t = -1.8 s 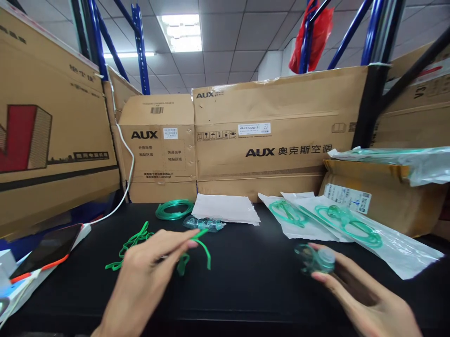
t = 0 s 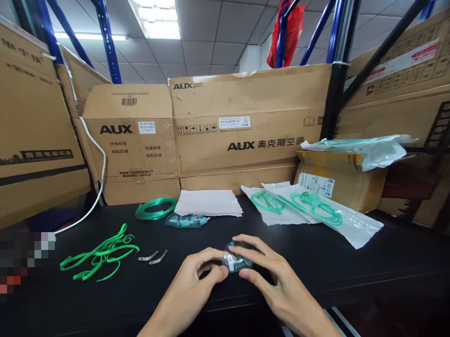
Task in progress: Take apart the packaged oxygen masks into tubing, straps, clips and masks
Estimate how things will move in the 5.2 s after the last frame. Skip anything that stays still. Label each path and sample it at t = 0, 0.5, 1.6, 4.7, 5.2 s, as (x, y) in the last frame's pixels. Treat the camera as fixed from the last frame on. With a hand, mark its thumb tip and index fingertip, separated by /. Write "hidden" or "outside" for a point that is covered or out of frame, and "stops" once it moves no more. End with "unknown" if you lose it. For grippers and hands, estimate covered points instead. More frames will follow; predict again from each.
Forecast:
clear green oxygen mask: (237, 257) (238, 266) (240, 260) (207, 221) (207, 221)
metal nose clip: (231, 262) (230, 267) (231, 260) (148, 259) (148, 259)
left hand: (230, 266)/(240, 265) (230, 262)/(229, 263) (233, 263)/(237, 272) (275, 291)/(281, 284) (274, 289)/(281, 283)
right hand: (241, 268)/(227, 247) (236, 266)/(225, 250) (238, 260)/(228, 250) (381, 234)/(368, 231) (382, 223)/(374, 213)

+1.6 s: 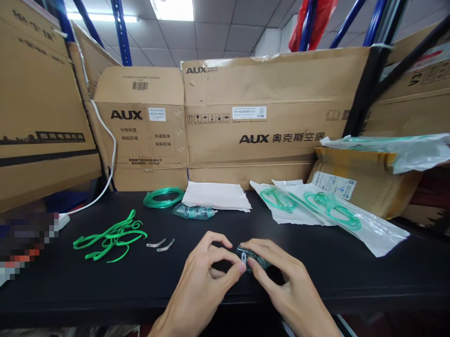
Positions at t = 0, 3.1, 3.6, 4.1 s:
clear green oxygen mask: (252, 258) (216, 214) stops
metal nose clip: (243, 257) (157, 247) stops
left hand: (243, 260)/(247, 270) (287, 293)/(294, 287) stops
right hand: (249, 258)/(238, 246) (411, 245)/(393, 240) (414, 233)/(404, 221) unknown

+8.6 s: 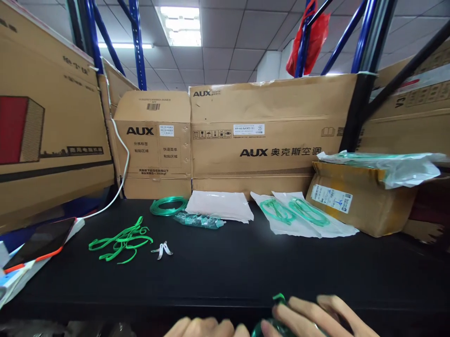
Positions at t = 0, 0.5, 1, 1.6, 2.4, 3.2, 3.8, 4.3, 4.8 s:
coiled green tubing: (259, 330) (222, 295) (188, 237) (168, 203) stops
clear green oxygen mask: hidden hidden (252, 231) (241, 254) (243, 250) (256, 245) (268, 245) (254, 248) (261, 246)
green elastic strap: hidden hidden (229, 263) (220, 272) (217, 270) (243, 251) (233, 245) (236, 251) (245, 261)
left hand: outside (194, 253)/(186, 282) unknown

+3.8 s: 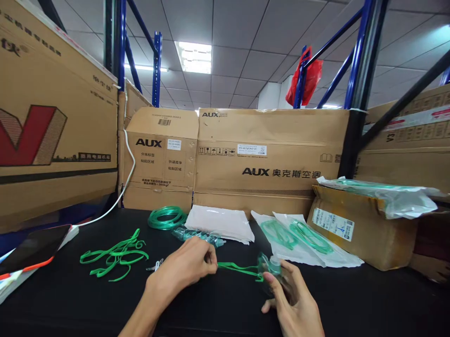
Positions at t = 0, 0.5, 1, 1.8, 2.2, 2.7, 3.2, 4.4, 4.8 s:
clear green oxygen mask: (270, 271) (255, 273) (263, 271) (274, 270) (257, 272) (242, 273) (234, 281) (239, 291) (238, 296)
green elastic strap: (236, 268) (239, 275) (250, 288) (150, 263) (112, 253) hidden hidden hidden hidden
metal nose clip: hidden hidden hidden hidden hidden hidden (226, 278) (230, 287) (229, 289)
left hand: (213, 268)/(217, 272) (248, 285)/(248, 285) (248, 283)/(245, 296) unknown
right hand: (264, 268)/(269, 260) (255, 279)/(253, 265) unknown

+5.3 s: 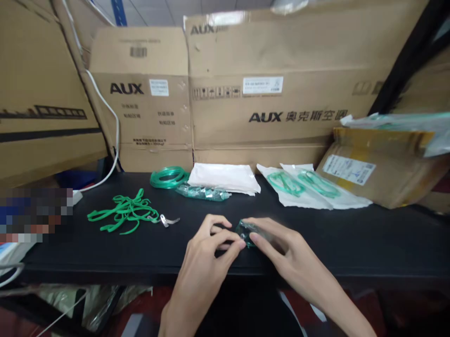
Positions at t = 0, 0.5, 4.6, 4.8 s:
clear green oxygen mask: (250, 233) (238, 197) (245, 196) (245, 196)
metal nose clip: (243, 239) (242, 234) (230, 226) (230, 226)
white and clear packaging bag: (323, 186) (323, 186) (226, 172) (228, 175)
coiled green tubing: (318, 184) (318, 184) (303, 215) (289, 223)
clear green oxygen mask: hidden hidden (325, 211) (317, 219)
left hand: (241, 240)/(246, 246) (231, 227)/(237, 236) (204, 163)/(200, 158) (217, 170)/(215, 163)
right hand: (250, 233)/(240, 223) (239, 200)/(237, 194) (333, 228)/(300, 221) (271, 233)/(262, 220)

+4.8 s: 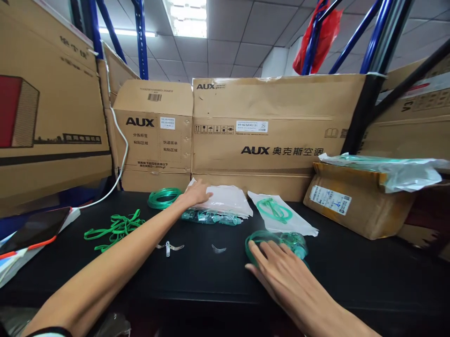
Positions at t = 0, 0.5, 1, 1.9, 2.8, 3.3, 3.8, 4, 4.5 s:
coiled green tubing: (273, 249) (273, 262) (271, 267) (266, 264) hidden hidden (171, 163) (172, 197) (166, 196)
clear green oxygen mask: (295, 245) (293, 248) (295, 263) (304, 282) hidden hidden (296, 247) (263, 215) (255, 253)
green elastic strap: hidden (291, 277) (284, 296) (292, 290) hidden hidden (280, 289) (238, 254) (243, 249)
left hand: (211, 194)/(209, 187) (247, 204)/(242, 200) (253, 291)/(254, 291) (287, 302)/(281, 284) unknown
right hand: (255, 257)/(248, 245) (316, 245)/(309, 250) (304, 273)/(290, 247) (309, 298)/(282, 265) unknown

